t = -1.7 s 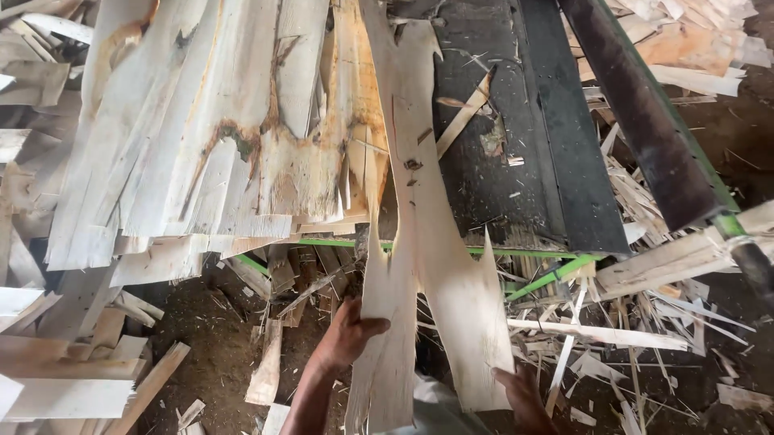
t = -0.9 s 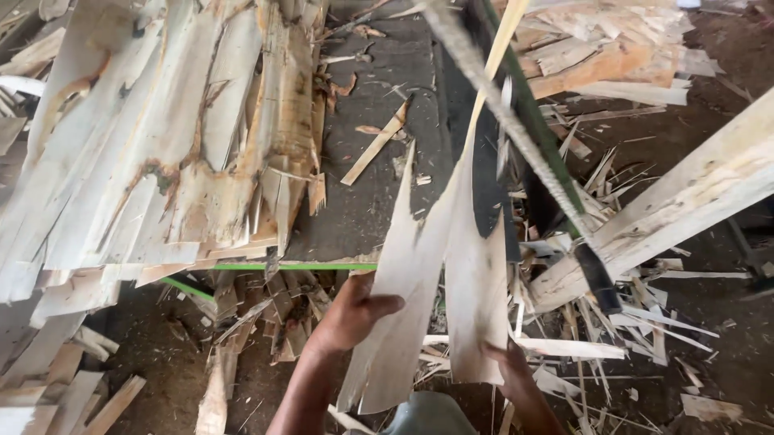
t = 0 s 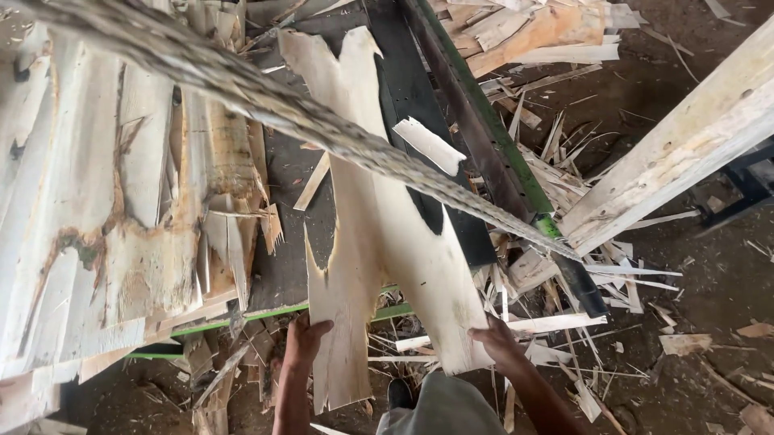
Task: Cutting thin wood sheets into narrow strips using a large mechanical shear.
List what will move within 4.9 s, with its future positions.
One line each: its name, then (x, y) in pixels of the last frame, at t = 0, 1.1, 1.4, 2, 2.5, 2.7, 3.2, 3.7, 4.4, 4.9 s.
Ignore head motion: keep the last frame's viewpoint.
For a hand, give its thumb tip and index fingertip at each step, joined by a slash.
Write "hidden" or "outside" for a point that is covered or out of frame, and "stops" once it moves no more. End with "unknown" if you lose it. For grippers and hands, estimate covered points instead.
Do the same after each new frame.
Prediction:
forked pale veneer sheet: (375, 205) (363, 194) (355, 203) (362, 197) (363, 195) (365, 189) (375, 200) (409, 192) (443, 201) (442, 185)
small white veneer scrap: (428, 145) (428, 145) (436, 126) (447, 156) (501, 117) (601, 76) hidden hidden hidden hidden
green shear blade arm with handle: (484, 133) (484, 133) (484, 133) (484, 133) (484, 133) (484, 133) (484, 133) (484, 133) (502, 120) (500, 125)
left hand: (328, 323)/(330, 313) (307, 323)/(303, 319) (289, 336)/(285, 326) (295, 322)/(289, 319) (310, 320)/(305, 313) (311, 324)/(307, 320) (324, 341)/(319, 346) (368, 346)/(360, 358) (409, 350)/(403, 327) (408, 301)/(403, 288)
right hand: (468, 331)/(492, 319) (438, 207)/(448, 186) (441, 172)/(452, 159) (462, 209)/(457, 213) (491, 210)/(486, 194) (460, 264)/(477, 236) (478, 309)/(483, 310) (527, 323)/(529, 328) (595, 284)/(583, 279) (591, 292)/(595, 291)

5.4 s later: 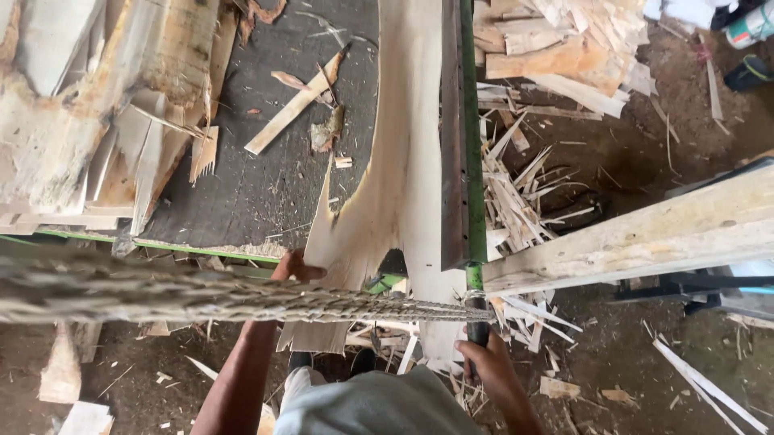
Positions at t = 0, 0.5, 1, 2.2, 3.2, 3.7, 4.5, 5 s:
forked pale veneer sheet: (405, 169) (402, 170) (397, 137) (392, 128) (404, 117) (405, 119) (380, 118) (388, 112)
green shear blade arm with handle: (467, 139) (455, 137) (460, 135) (466, 142) (465, 150) (469, 153) (473, 140) (492, 131)
left hand: (321, 269)/(324, 252) (336, 259)/(332, 241) (335, 213)/(333, 196) (333, 205)/(331, 191) (347, 184)/(340, 174) (346, 183)/(340, 172) (303, 195)/(296, 180) (418, 200)/(387, 174)
right hand: (459, 342)/(465, 335) (451, 331)/(466, 319) (465, 327)/(485, 297) (483, 312)/(499, 288) (464, 322)/(481, 306) (472, 323)/(488, 302) (480, 318)/(486, 305) (497, 316)/(504, 312)

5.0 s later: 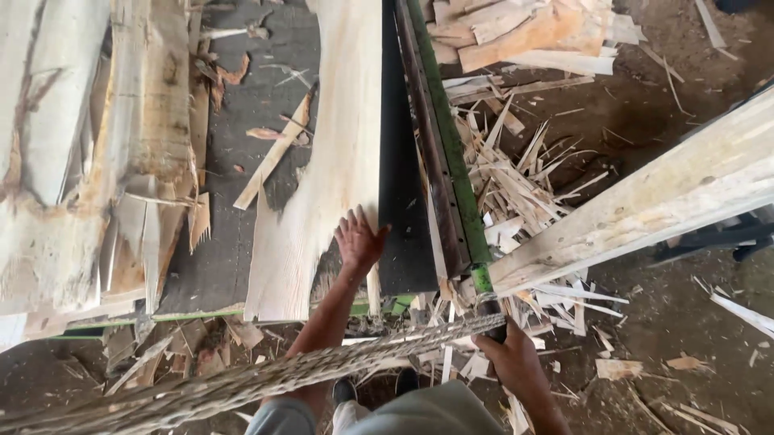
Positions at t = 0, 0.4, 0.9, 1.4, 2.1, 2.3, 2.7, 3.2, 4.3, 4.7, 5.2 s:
forked pale veneer sheet: (342, 145) (348, 132) (362, 146) (368, 190) (399, 180) (397, 176) (398, 166) (401, 166) (400, 175) stops
green shear blade arm with handle: (444, 145) (452, 135) (450, 139) (441, 142) (440, 144) (440, 145) (436, 144) (435, 143) (426, 161) (431, 164) (436, 162)
left hand: (389, 225)/(355, 204) (366, 181)/(379, 194) (339, 234)/(321, 203) (355, 285)/(337, 254) (389, 284)/(375, 257) (394, 275)/(379, 249) (401, 251)/(386, 229) (407, 244)/(391, 223) (407, 248)/(394, 227) (409, 245)/(393, 219) (409, 244)/(398, 217)
right hand: (476, 336)/(487, 329) (476, 337)/(485, 328) (472, 334)/(486, 331) (476, 337)/(490, 310) (477, 338)/(482, 322) (475, 338)/(483, 320) (473, 344)/(480, 310) (466, 339)/(480, 313) (463, 346)/(470, 323) (467, 350)/(471, 320) (465, 345)/(477, 320)

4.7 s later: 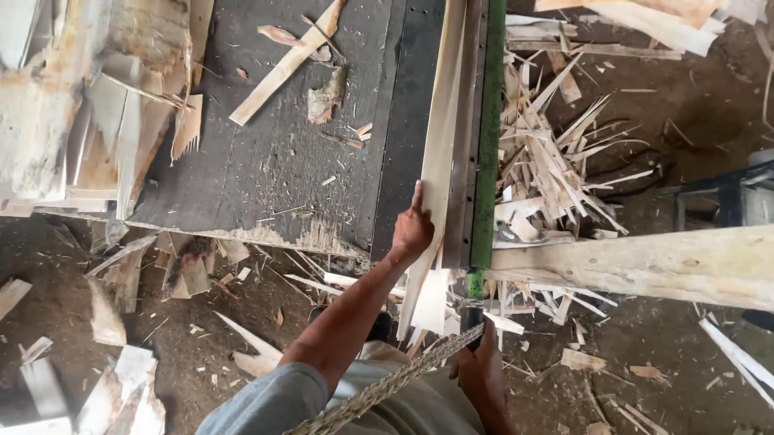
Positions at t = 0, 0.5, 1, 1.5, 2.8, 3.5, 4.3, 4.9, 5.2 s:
forked pale veneer sheet: (440, 133) (443, 131) (441, 124) (443, 132) (426, 127) (276, 92) (231, 164) (220, 168) (207, 149)
green shear blade arm with handle: (480, 133) (487, 132) (490, 138) (481, 147) (505, 141) (505, 141) (512, 160) (482, 149) (507, 125)
left hand: (426, 214)/(416, 180) (426, 211)/(422, 178) (427, 208)/(420, 172) (425, 212)/(424, 179) (410, 208)/(420, 207) (349, 179)/(353, 173) (365, 187)/(360, 185) (361, 187)/(361, 184) (333, 182)/(329, 177)
right hand: (463, 348)/(475, 316) (462, 343)/(481, 319) (472, 338)/(492, 323) (465, 340)/(474, 319) (514, 339)/(477, 334) (465, 317)/(449, 310) (487, 339)/(500, 314) (456, 327)/(481, 297) (472, 336)/(484, 323)

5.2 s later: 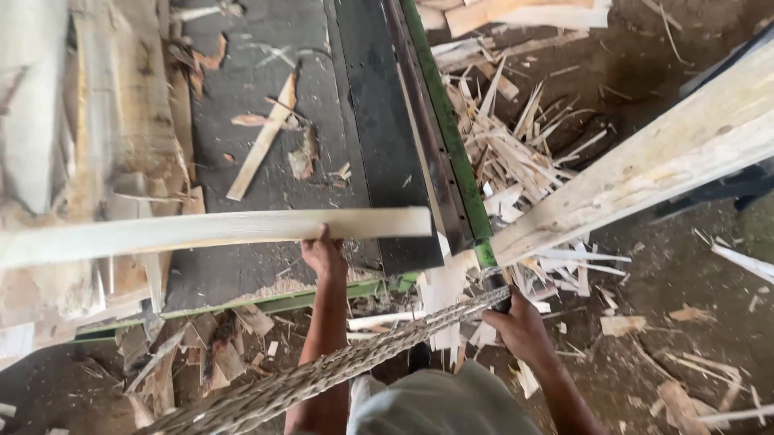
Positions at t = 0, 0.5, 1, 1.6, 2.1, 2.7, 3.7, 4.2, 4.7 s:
forked pale veneer sheet: (206, 230) (320, 144) (307, 226) (192, 282) (203, 244) (203, 219) (204, 230) (149, 286) (180, 293)
green shear blade arm with handle: (444, 127) (436, 124) (433, 131) (445, 132) (439, 141) (438, 150) (433, 156) (429, 143) (429, 143)
left hand: (321, 224)/(316, 221) (295, 265)/(307, 264) (300, 292)/(317, 295) (156, 311)/(161, 307) (233, 234)/(230, 238) (249, 212)/(236, 208) (259, 219)/(249, 217) (259, 281)/(251, 276) (265, 326)/(250, 318)
right hand: (484, 311)/(491, 298) (478, 310)/(496, 281) (483, 314)/(495, 296) (489, 318)/(496, 292) (487, 309)/(499, 271) (482, 297)/(486, 274) (468, 312)/(481, 287) (490, 298)/(471, 289) (440, 322)/(438, 308)

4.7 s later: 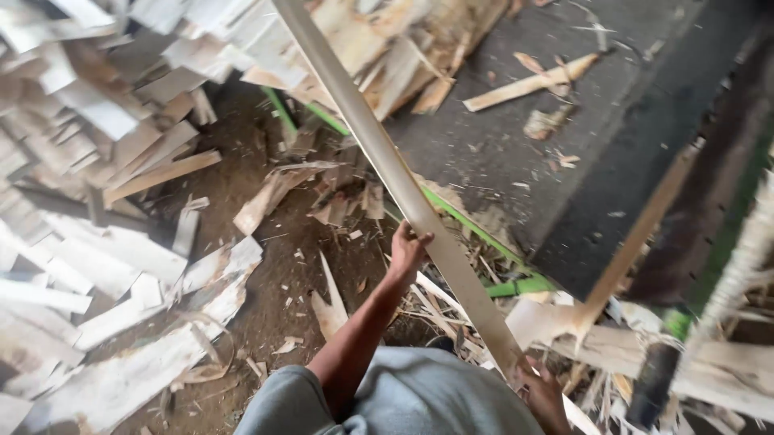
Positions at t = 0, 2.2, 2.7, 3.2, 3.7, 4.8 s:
tan jagged veneer offcut: (635, 236) (635, 236) (634, 255) (660, 258) (766, 293) (599, 85)
left hand: (429, 236)/(419, 222) (472, 375)/(485, 370) unknown
right hand: (520, 370)/(525, 359) (515, 357)/(521, 360) (519, 342)/(524, 343) (547, 333)/(545, 344) (673, 347)/(674, 354) outside

